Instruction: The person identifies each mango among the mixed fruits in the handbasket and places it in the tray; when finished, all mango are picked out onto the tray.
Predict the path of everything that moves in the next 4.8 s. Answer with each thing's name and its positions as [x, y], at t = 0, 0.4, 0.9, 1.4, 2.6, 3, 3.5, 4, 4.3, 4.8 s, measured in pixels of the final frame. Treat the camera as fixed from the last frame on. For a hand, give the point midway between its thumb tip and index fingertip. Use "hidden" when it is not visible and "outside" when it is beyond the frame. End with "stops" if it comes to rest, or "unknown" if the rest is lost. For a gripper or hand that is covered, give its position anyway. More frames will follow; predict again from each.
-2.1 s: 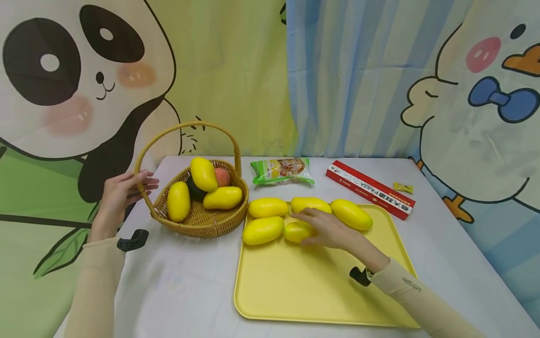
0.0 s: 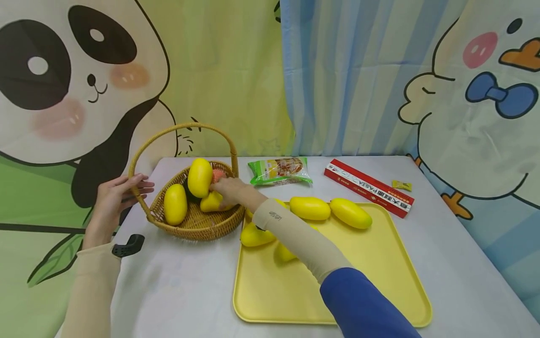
yellow mango: [216, 201] [216, 202] [216, 201] [218, 195] [292, 199] [321, 213] [338, 229] [341, 234] [338, 233] [333, 230]
right hand: [210, 200] [212, 203] [212, 201] [215, 194] [291, 200] [319, 214] [338, 230] [340, 234] [340, 233] [321, 221]

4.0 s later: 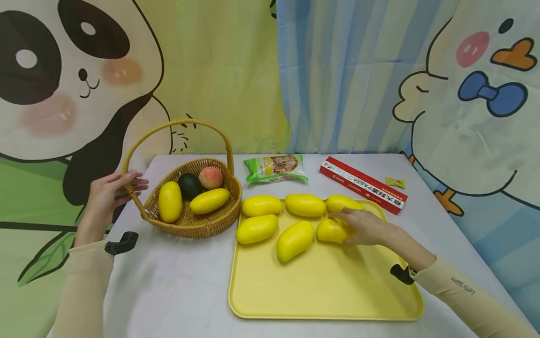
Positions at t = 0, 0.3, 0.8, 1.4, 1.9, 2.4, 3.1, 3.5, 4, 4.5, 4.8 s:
yellow mango: [210, 201] [210, 201] [210, 201] [210, 201] [210, 201] [209, 201] [209, 205] [206, 195] [217, 184] [236, 209] [240, 232]
right hand: [335, 231] [335, 230] [317, 218] [244, 195] [209, 189] [200, 200] [204, 207] [203, 197] [213, 188] [232, 213] [235, 236]

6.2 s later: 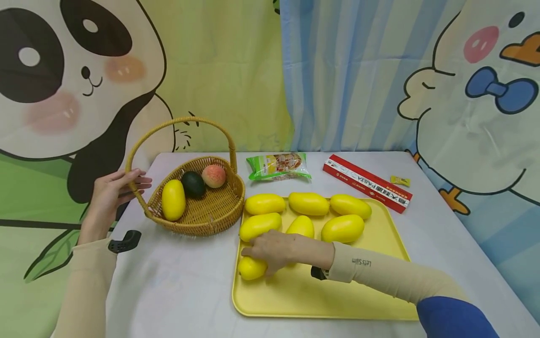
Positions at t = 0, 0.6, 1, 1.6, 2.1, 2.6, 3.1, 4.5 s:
yellow mango: [174, 200] [174, 200] [174, 200] [174, 200] [173, 202] [182, 210] [189, 214] [236, 202]
right hand: [252, 270] [233, 262] [199, 222] [180, 196] [166, 203] [173, 212] [187, 220] [231, 208]

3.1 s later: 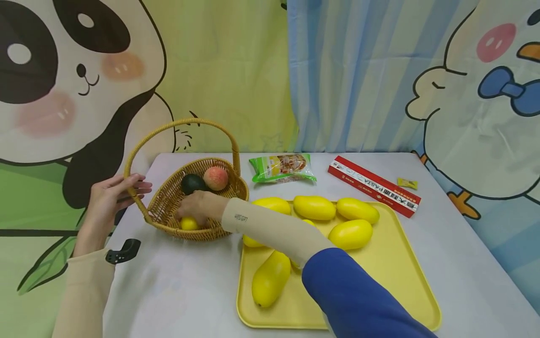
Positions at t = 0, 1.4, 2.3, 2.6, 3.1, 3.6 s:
yellow mango: [191, 219] [241, 208] [309, 258] [321, 275] [326, 280] [326, 281]
right hand: [189, 225] [235, 213] [304, 261] [314, 277] [319, 282] [317, 285]

